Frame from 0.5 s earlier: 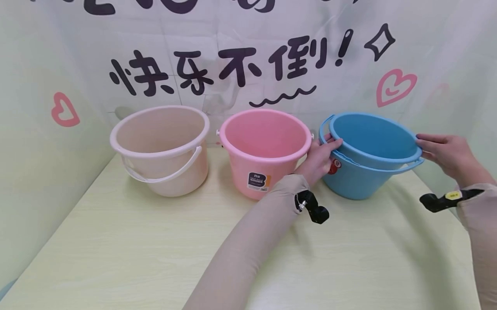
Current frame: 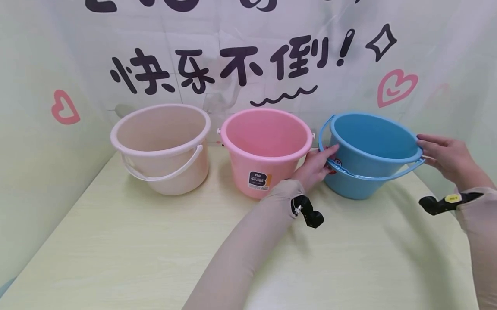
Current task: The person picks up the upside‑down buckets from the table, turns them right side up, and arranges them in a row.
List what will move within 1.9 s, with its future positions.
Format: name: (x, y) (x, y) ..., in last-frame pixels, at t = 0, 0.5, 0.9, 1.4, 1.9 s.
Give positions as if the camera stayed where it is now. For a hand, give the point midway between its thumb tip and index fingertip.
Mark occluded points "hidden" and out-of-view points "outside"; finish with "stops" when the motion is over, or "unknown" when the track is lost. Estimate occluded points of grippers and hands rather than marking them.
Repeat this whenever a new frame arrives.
left hand: (328, 147) (327, 156) (324, 159) stops

